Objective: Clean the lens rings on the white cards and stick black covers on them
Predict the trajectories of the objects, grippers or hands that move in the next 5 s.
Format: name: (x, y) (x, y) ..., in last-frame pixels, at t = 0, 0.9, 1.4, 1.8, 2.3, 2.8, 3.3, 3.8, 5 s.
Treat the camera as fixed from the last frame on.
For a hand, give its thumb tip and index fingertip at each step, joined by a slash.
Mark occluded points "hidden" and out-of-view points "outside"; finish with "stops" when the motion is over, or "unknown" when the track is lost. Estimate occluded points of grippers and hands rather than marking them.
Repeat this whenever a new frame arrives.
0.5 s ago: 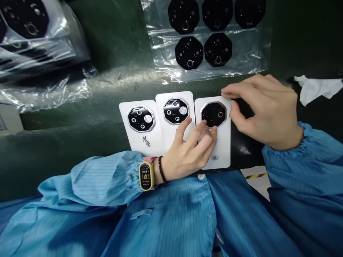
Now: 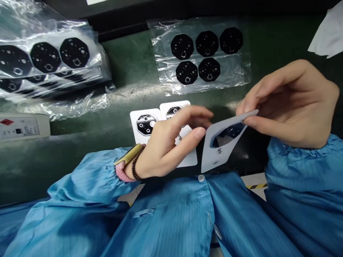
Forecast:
white card with lens ring: (223, 144) (221, 152) (217, 149) (222, 151) (223, 153) (223, 156) (224, 159) (218, 132) (223, 134)
white card with lens ring: (178, 133) (178, 133) (178, 133) (178, 133) (178, 133) (178, 133) (178, 133) (178, 133) (194, 139)
black octagonal lens cover: (228, 135) (223, 146) (216, 127) (221, 130) (222, 130) (222, 133) (221, 132) (216, 114) (221, 115)
left hand: (205, 130)/(216, 121) (209, 146)/(203, 163) (209, 131)/(206, 144) (208, 147)/(216, 139) (209, 149)/(217, 139) (209, 154)/(217, 146) (208, 153)/(217, 140) (200, 133)/(183, 130) (200, 166)/(210, 156)
right hand: (237, 119)/(253, 99) (234, 137)/(242, 123) (225, 129)/(236, 138) (228, 135)/(249, 144) (230, 139)/(247, 145) (237, 140)/(249, 145) (231, 140)/(243, 144) (217, 124)/(234, 128) (201, 81)/(200, 58)

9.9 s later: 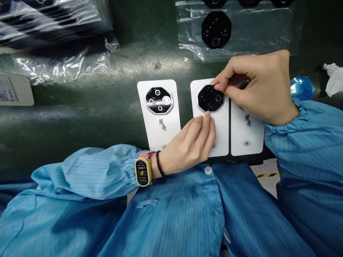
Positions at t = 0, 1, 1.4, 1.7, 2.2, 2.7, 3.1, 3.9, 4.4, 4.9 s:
white card with lens ring: (211, 118) (211, 118) (211, 118) (211, 118) (219, 120) (242, 133) (239, 137) hidden hidden hidden
black octagonal lens cover: (211, 98) (210, 98) (210, 98) (210, 98) (222, 99) (250, 120) (245, 131) hidden hidden hidden
left hand: (207, 129)/(212, 120) (210, 128)/(211, 122) (210, 129)/(210, 123) (209, 128)/(212, 122) (220, 134)/(233, 118) (219, 115)/(225, 128) (220, 124)/(234, 136) unknown
right hand: (220, 82)/(219, 92) (226, 83)/(213, 101) (213, 84)/(213, 106) (232, 80)/(219, 91) (236, 82)/(248, 70) unknown

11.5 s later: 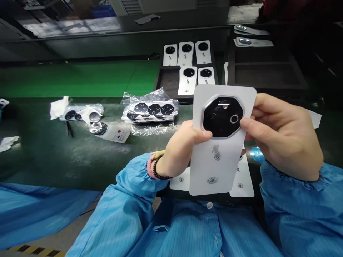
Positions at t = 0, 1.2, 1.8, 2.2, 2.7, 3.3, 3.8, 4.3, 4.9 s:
white card with lens ring: (219, 142) (220, 148) (221, 141) (222, 135) (227, 154) (223, 168) stops
white card with lens ring: (182, 165) (182, 165) (182, 165) (182, 165) (182, 165) (187, 162) (195, 164) stops
black octagonal lens cover: (223, 117) (224, 121) (228, 120) (228, 120) (222, 136) (218, 153) stops
black octagonal lens cover: hidden hidden hidden hidden (212, 124) (212, 124) (213, 124) (213, 123) (191, 145)
left hand: (215, 131)/(220, 136) (215, 137)/(226, 137) (217, 138)/(218, 135) (224, 138)/(225, 134) (205, 171)/(210, 165) (200, 184)/(210, 178) (208, 185)/(217, 179) (205, 181)/(215, 174) (191, 146)/(188, 148)
right hand: (236, 121)/(229, 106) (233, 138)/(231, 113) (234, 136)/(239, 100) (238, 129)/(241, 102) (222, 131)/(225, 132) (213, 128)/(216, 121) (210, 130)/(213, 118) (212, 128)/(210, 117) (199, 150)/(184, 128)

